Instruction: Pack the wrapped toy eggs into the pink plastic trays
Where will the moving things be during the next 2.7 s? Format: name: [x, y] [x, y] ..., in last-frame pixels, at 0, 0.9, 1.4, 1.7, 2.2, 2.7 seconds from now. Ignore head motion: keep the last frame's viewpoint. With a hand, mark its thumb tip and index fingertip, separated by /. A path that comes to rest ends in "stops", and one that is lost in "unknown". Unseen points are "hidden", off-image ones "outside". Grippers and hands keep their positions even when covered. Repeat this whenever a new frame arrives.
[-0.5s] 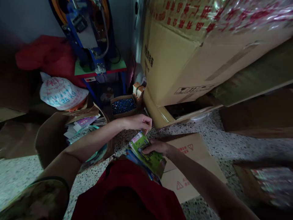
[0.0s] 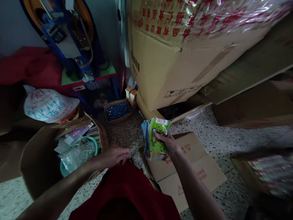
stack of colorful plastic packets: [156, 139] [141, 131] [131, 139] [135, 134] [132, 133] [130, 134]
left hand: [128, 155]/[129, 160] [112, 116]/[111, 121] [127, 122]/[126, 123] [118, 125]/[120, 127] [120, 133]/[122, 135] [114, 123]/[117, 125]
right hand: [155, 134]/[154, 133] [144, 119]/[140, 118] [125, 137]/[123, 131] [131, 131]/[130, 126] [131, 129]/[131, 126] [130, 129]/[129, 125]

